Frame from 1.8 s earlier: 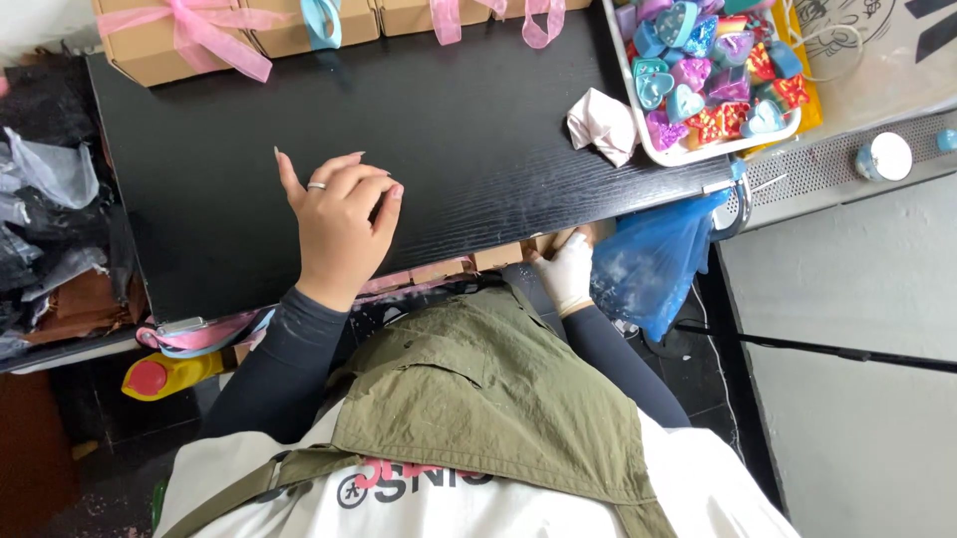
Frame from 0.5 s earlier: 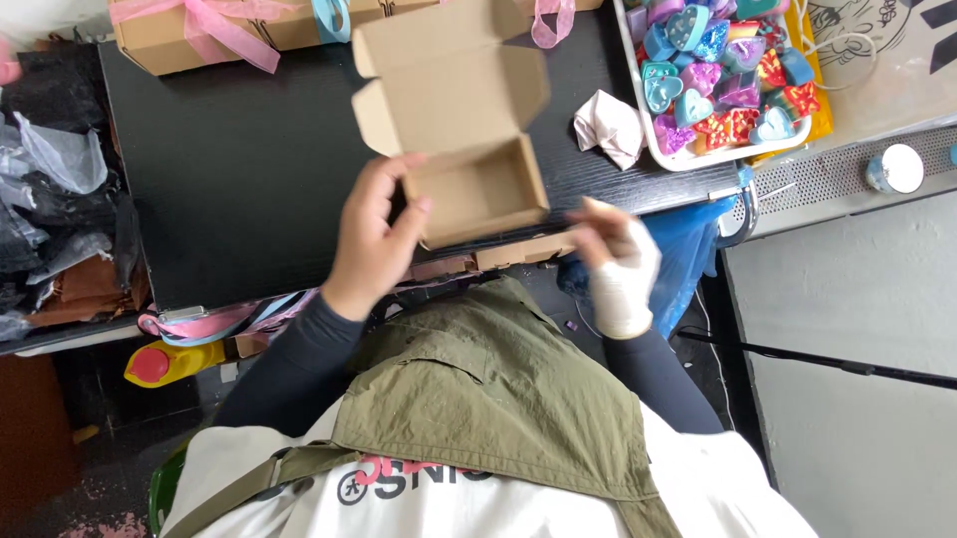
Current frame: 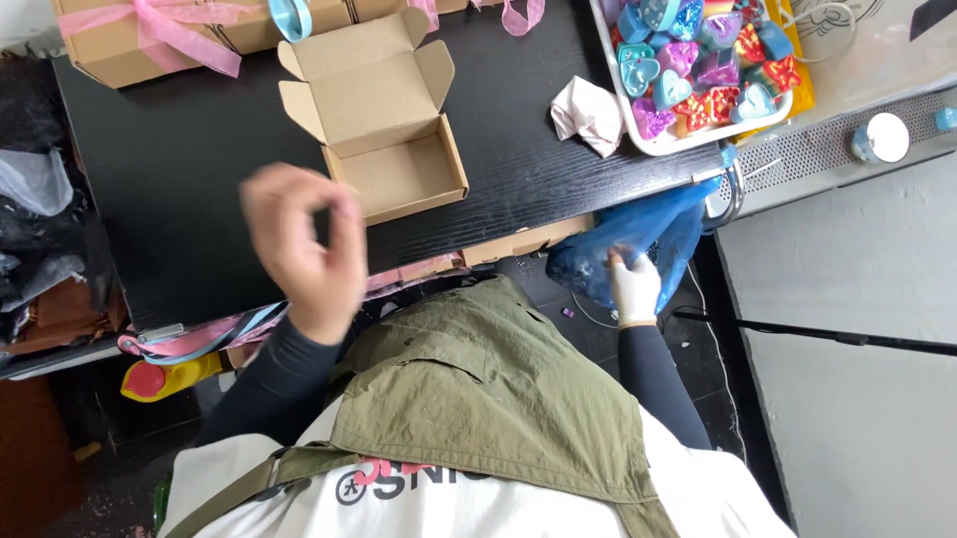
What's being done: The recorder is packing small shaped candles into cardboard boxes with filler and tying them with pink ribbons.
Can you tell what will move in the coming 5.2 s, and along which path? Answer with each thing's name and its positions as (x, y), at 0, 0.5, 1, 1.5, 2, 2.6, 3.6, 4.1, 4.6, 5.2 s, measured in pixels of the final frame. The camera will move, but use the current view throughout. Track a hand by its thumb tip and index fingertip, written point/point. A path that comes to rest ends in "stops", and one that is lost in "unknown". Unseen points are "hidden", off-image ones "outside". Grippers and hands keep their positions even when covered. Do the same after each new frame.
blue plastic bag: (636, 247) (638, 245) (628, 250) (630, 251) (638, 244) (625, 242) (612, 251) (636, 237) stops
bunch of shredded paper filler: hidden hidden hidden (562, 268) (605, 252) (585, 272) (659, 253) (566, 254) (469, 223) hidden
left hand: (344, 193)/(342, 198) (563, 306)/(564, 290) (548, 286)/(533, 275) (546, 276)/(544, 241) (549, 286)/(549, 267) (550, 277)/(546, 274) (542, 288)/(555, 253) (534, 199)/(590, 234) (436, 175)/(466, 171) (354, 166)/(422, 108)
right hand: (614, 250)/(619, 246) (600, 223)/(575, 219) (564, 296)/(556, 260) (576, 276)/(575, 247) (594, 244)/(599, 233) (574, 275)/(569, 263) (672, 233)/(664, 232) (567, 262)/(560, 242) (462, 272)/(505, 235) (418, 291)/(383, 251)

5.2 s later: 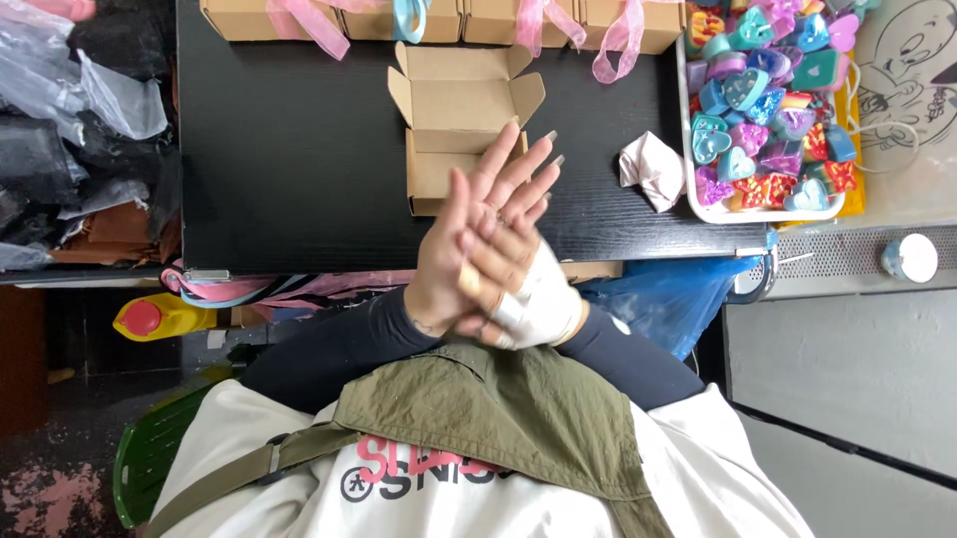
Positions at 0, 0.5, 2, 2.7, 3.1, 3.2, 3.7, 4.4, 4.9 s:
open cardboard box: (461, 131) (461, 131) (489, 165) (498, 163) (491, 168) (489, 168) (490, 168) (493, 157) (498, 162)
bunch of shredded paper filler: hidden hidden (484, 193) (491, 202) (479, 208) (484, 202) (496, 208) (490, 197) (499, 203)
left hand: (452, 172)/(523, 132) (439, 180)/(501, 172) (488, 260)/(474, 239) (486, 267)/(467, 226) (471, 266)/(460, 216) (475, 266)/(458, 221) (485, 284)/(473, 228) (488, 269)/(462, 221) (479, 261)/(458, 239)
right hand: (473, 302)/(463, 259) (479, 252)/(471, 194) (490, 304)/(487, 213) (491, 297)/(494, 198) (504, 304)/(504, 217) (496, 311)/(484, 224) (527, 288)/(524, 208) (485, 294)/(485, 192) (512, 290)/(526, 229)

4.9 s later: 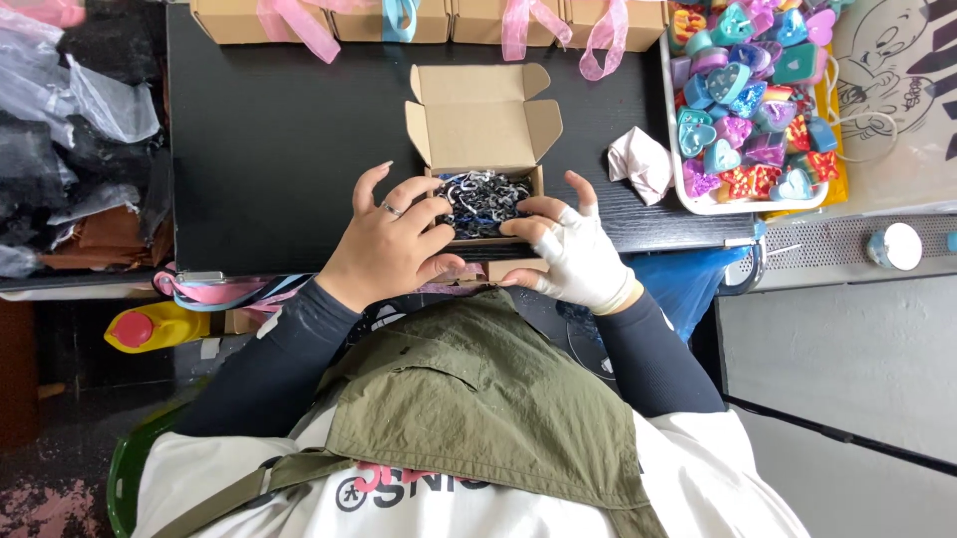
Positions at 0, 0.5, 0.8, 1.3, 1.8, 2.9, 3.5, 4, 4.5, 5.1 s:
pale pink wiping cloth: (639, 163) (622, 164) (628, 207) (610, 237) (587, 277) (551, 258) (534, 259) (555, 307) (573, 271) (719, 200)
light blue heart candle: (721, 157) (721, 157) (721, 157) (727, 159) (549, 254) (512, 268) (534, 280) (542, 305) (531, 280) (383, 209)
left hand: (465, 262)/(444, 240) (452, 245)/(432, 204) (451, 244)/(432, 202) (448, 237)/(430, 196) (514, 277)/(523, 214) (509, 297)/(512, 218) (528, 314)/(541, 261) (538, 331)/(563, 278) (536, 309)/(531, 247) (384, 229)/(374, 190)
right hand: (500, 290)/(511, 228) (601, 189)/(628, 149) (625, 209)/(622, 183) (702, 169)/(773, 140) (533, 274)/(581, 218) (529, 272)/(552, 243) (570, 243)/(543, 191) (575, 295)/(513, 254) (552, 270)/(550, 228) (687, 191)/(757, 162)

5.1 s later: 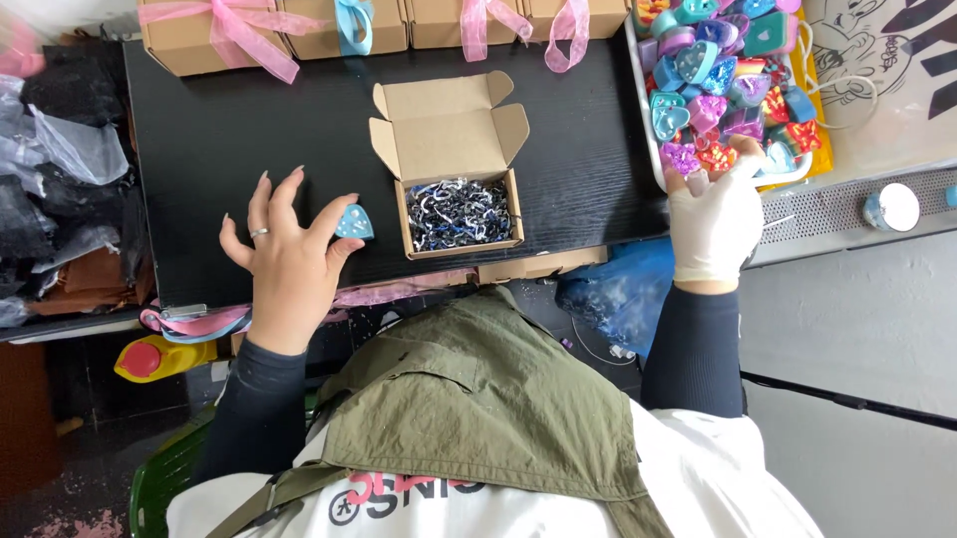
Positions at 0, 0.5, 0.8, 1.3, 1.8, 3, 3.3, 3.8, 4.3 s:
pale pink wiping cloth: (698, 182) (733, 188) (644, 276) (547, 299) (511, 234) (520, 249) (498, 250) (499, 248) (524, 306)
purple butterfly candle: (680, 158) (695, 166) (582, 274) (482, 336) (479, 275) (472, 264) (459, 256) (476, 287) (505, 281)
left hand: (364, 241)/(351, 204) (365, 236)/(327, 181) (443, 276)/(454, 254) (473, 341)/(517, 298) (481, 292)/(491, 236) (493, 288)/(479, 220) (493, 280)/(479, 221) (494, 289)/(486, 247) (497, 320)/(511, 254)
right hand: (668, 176)/(735, 141) (706, 174)/(759, 137) (618, 294)/(661, 199) (518, 323)/(509, 262) (541, 261)/(548, 208) (500, 259)/(536, 224) (491, 273)/(508, 281) (530, 238)/(513, 190) (553, 292)/(471, 237)

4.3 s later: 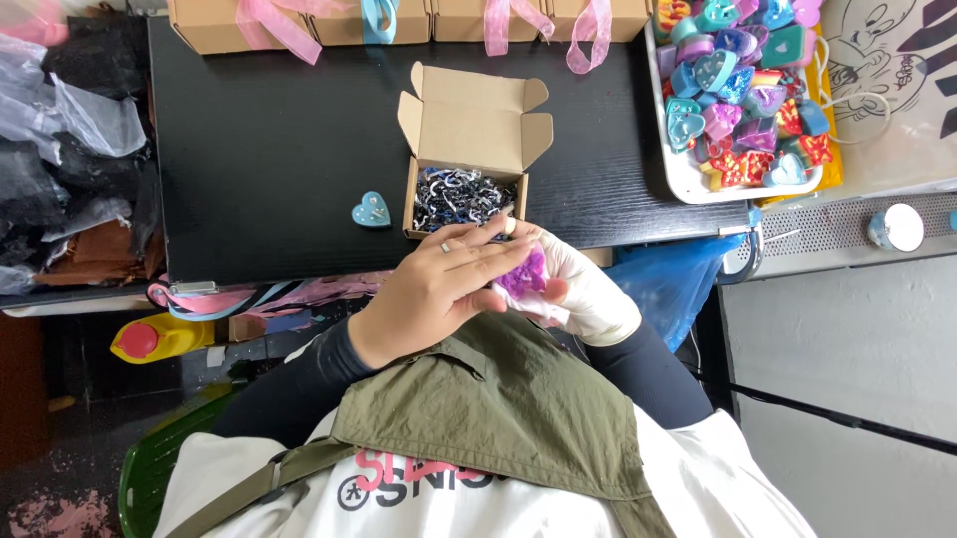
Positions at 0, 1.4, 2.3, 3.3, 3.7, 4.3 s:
pale pink wiping cloth: (535, 302) (569, 266) hidden (555, 283) (569, 269) (724, 204)
purple butterfly candle: (522, 273) (403, 222) (316, 197) stops
pink-purple diamond-shaped candle: (722, 121) (722, 121) (724, 120) (511, 258) (501, 252) (505, 264)
left hand: (507, 314)/(524, 249) (417, 253)/(392, 183) (322, 224)/(281, 171) (491, 267)/(516, 218) (494, 277)/(506, 220) (495, 285)/(509, 234)
right hand: (567, 288)/(484, 231) (554, 264)/(596, 209) (707, 133)/(805, 82) (504, 280)/(554, 229) (524, 274)/(567, 214) (722, 159)/(771, 130)

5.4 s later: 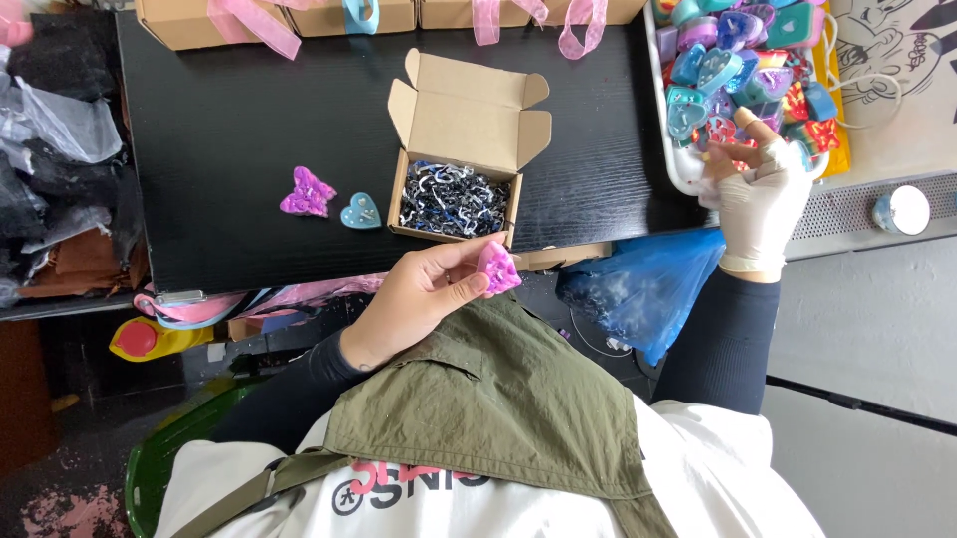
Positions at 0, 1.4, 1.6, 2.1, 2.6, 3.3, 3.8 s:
pale pink wiping cloth: (718, 185) (588, 234) (515, 228) (474, 265) (499, 231) (546, 227) (559, 182)
pink-purple diamond-shaped candle: (498, 269) (475, 278) (471, 259) (456, 231) (492, 261) (415, 256) (299, 250)
left hand: (485, 281)/(500, 235) (459, 286)/(486, 242) (467, 275)/(475, 245) (432, 239)/(455, 219) (507, 279)/(492, 248) (442, 274)/(410, 231) (326, 258)/(276, 238)
right hand: (711, 150)/(740, 123) (554, 248)/(572, 209) (522, 251)/(531, 182) (472, 294)/(455, 306) (527, 273)/(491, 190) (573, 226)/(553, 167) (547, 226)/(545, 204)

